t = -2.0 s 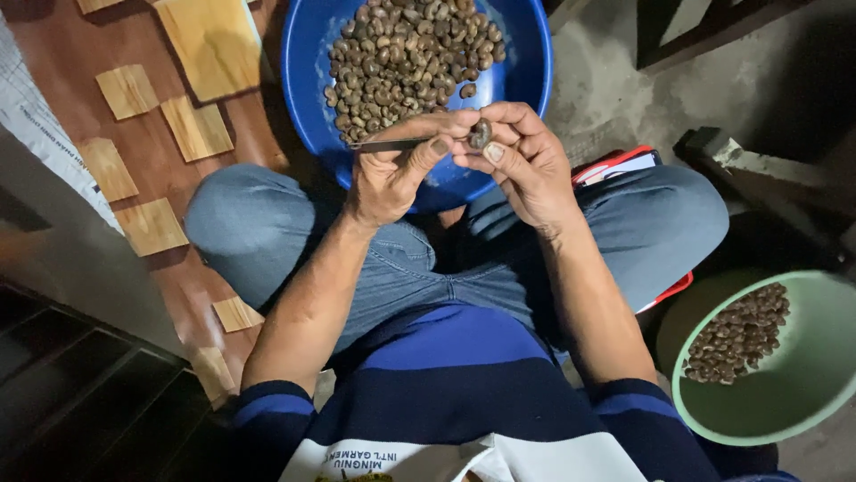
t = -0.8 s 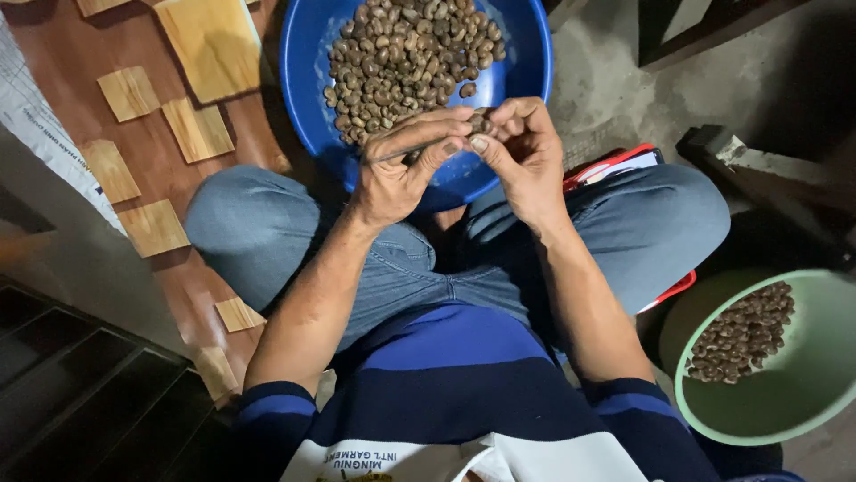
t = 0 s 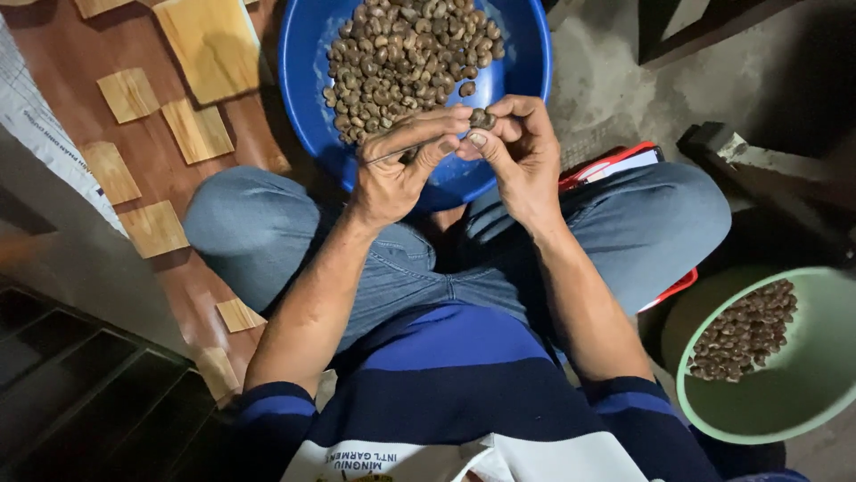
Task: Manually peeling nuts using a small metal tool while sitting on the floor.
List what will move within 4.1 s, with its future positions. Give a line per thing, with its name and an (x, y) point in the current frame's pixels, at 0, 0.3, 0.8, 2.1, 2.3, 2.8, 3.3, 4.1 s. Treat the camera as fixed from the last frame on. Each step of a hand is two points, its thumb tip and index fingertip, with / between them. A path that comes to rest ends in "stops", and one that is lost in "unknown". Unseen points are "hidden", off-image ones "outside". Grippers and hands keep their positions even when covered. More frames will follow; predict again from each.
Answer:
left hand: (454, 134)/(465, 119) (451, 131)/(463, 116) (459, 139)/(467, 124) (455, 139)/(465, 125) (455, 141)/(465, 128) (453, 138)/(463, 127) (452, 137)/(465, 128) (459, 146)/(469, 138)
right hand: (478, 132)/(492, 107) (494, 126)/(493, 108) (477, 135)/(484, 106) (468, 148)/(482, 112) (467, 147)/(483, 111) (459, 148)/(479, 114) (457, 146)/(479, 116) (464, 141)/(476, 112)

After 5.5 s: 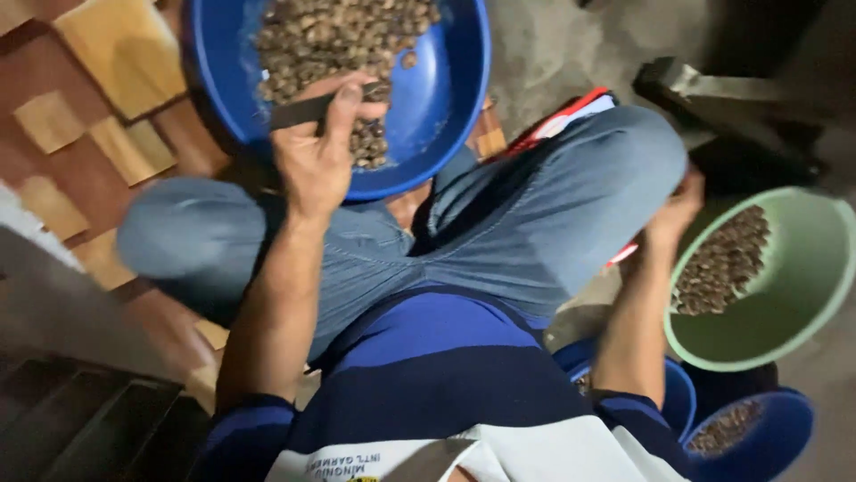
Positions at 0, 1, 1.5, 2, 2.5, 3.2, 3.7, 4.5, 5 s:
small metal knife: (325, 107) (281, 101) (284, 112) (325, 134) (337, 127) (334, 131) (322, 123) (319, 119) (336, 130)
brown cashew nut: hidden hidden (378, 65) (395, 87) (402, 87) (395, 96) (392, 106) (393, 103) (398, 99)
left hand: (355, 94)/(361, 77) (314, 85)/(323, 69) (320, 96)/(321, 73) (368, 126)/(377, 104) (381, 119)/(389, 99) (380, 124)/(385, 107) (366, 113)/(369, 95) (365, 113)/(372, 95) (378, 123)/(381, 101)
right hand: (677, 155)/(689, 148) (389, 118)/(393, 111) (369, 78)/(373, 63) (402, 115)/(409, 89) (398, 121)/(400, 65) (397, 124)/(390, 87) (398, 131)/(388, 84) (393, 123)/(395, 85) (391, 118)/(387, 76)

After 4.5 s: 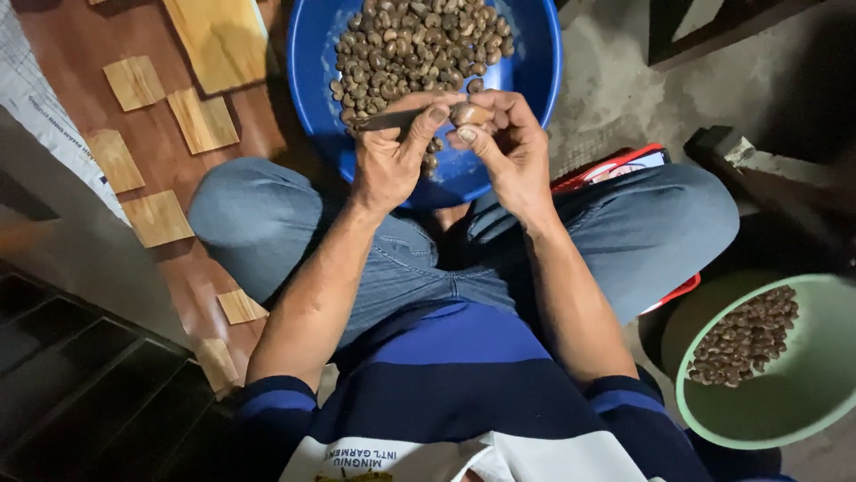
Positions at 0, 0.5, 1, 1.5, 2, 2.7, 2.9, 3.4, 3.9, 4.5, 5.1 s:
small metal knife: (401, 118) (413, 130) (417, 140) (410, 131) (418, 145) (406, 135) (408, 137) (397, 136) (396, 135) (405, 141) (397, 130)
left hand: (444, 119)/(453, 104) (453, 130)/(459, 110) (460, 136)/(466, 118) (451, 129)/(455, 105) (465, 144)/(470, 121) (454, 136)/(461, 114) (458, 136)/(465, 116) (443, 132)/(452, 113) (444, 135)/(452, 115) (450, 143)/(461, 124) (446, 136)/(457, 122)
right hand: (463, 133)/(472, 99) (463, 128)/(466, 90) (471, 126)/(473, 86) (471, 126)/(469, 89) (468, 127)/(480, 92) (465, 131)/(488, 118) (464, 131)/(485, 111) (492, 122)/(481, 103) (469, 132)/(471, 90) (462, 137)/(483, 94) (458, 142)/(480, 100)

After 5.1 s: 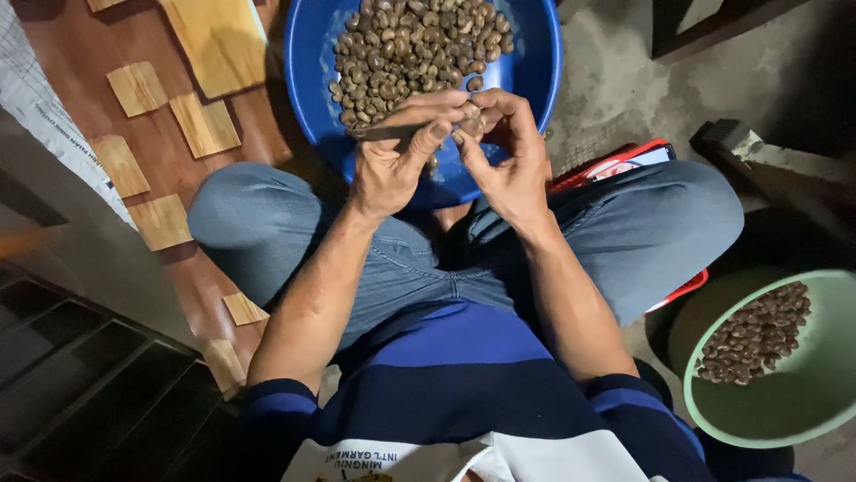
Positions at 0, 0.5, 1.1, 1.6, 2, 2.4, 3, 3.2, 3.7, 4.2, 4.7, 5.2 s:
small metal knife: (399, 130) (401, 134) (395, 99) (409, 112) (393, 138) (359, 187) (366, 158) (365, 156) (356, 137) (342, 116) (353, 122) (359, 113)
brown cashew nut: (469, 119) (476, 122) (783, 212) hidden hidden hidden hidden hidden hidden hidden hidden hidden
brown cashew nut: hidden hidden hidden hidden hidden hidden hidden hidden hidden (410, 57) (442, 82) (439, 92)
left hand: (448, 135)/(459, 121) (445, 135)/(456, 118) (423, 88)/(432, 72) (430, 104)/(440, 97) (412, 134)/(426, 125) (377, 183)/(392, 163) (372, 150)/(395, 142) (377, 153)/(389, 143) (376, 139)/(380, 125) (362, 111)/(369, 99) (391, 108)/(405, 96) (397, 105)/(412, 94)
right hand: (460, 141)/(482, 98) (458, 143)/(482, 105) (785, 198)/(851, 203) (679, 263)/(682, 258) (744, 132)/(780, 103) (501, 143)/(512, 101) (522, 132)/(533, 100) (472, 93)/(472, 61) (423, 93)/(414, 68) (406, 67)/(408, 52) (446, 92)/(432, 53) (432, 117)/(433, 71)

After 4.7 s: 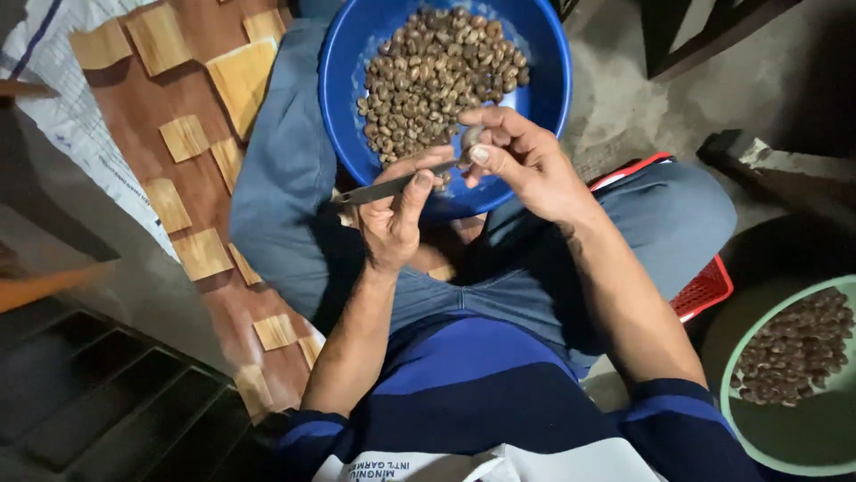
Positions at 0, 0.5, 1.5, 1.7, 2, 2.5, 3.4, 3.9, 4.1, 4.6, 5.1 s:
left hand: (429, 170)/(441, 157) (434, 167)/(446, 154) (437, 165)/(446, 150) (436, 163)/(446, 148) (441, 165)/(450, 150) (442, 162)/(450, 148) (442, 166)/(452, 150) stops
right hand: (477, 149)/(461, 114) (465, 172)/(464, 131) (462, 162)/(461, 140) (461, 162)/(462, 143) (468, 157)/(463, 141) (483, 147)/(469, 135) (478, 148)/(464, 122) (465, 167)/(454, 122) (477, 160)/(453, 133) (477, 146)/(458, 154) (480, 169)/(451, 159)

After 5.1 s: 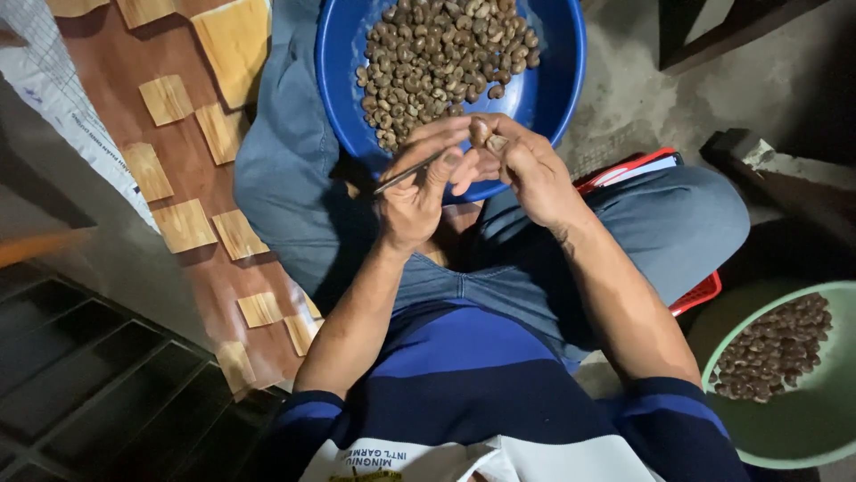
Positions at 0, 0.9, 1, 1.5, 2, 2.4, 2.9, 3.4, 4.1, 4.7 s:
small metal knife: (416, 166) (364, 162) (372, 158) (372, 159) (376, 157) (356, 147) (421, 190) (429, 193) (416, 190) (416, 188)
brown cashew nut: hidden hidden hidden hidden hidden (433, 110) (499, 165) (497, 150) (489, 157) (491, 161)
left hand: (456, 150)/(467, 134) (385, 154)/(390, 144) (391, 152)/(396, 143) (390, 150)/(389, 135) (390, 147)/(392, 137) (373, 139)/(381, 126) (461, 181)/(469, 168) (471, 178)/(481, 163) (469, 180)/(477, 166) (466, 171)/(474, 160)
right hand: (497, 152)/(466, 139) (749, 178)/(746, 182) (726, 185)/(727, 179) (565, 34)/outside (441, 170)/(427, 148) (432, 118)/(429, 104) (509, 178)/(500, 143) (502, 166)/(511, 135) (493, 178)/(493, 127) (492, 183)/(498, 136)

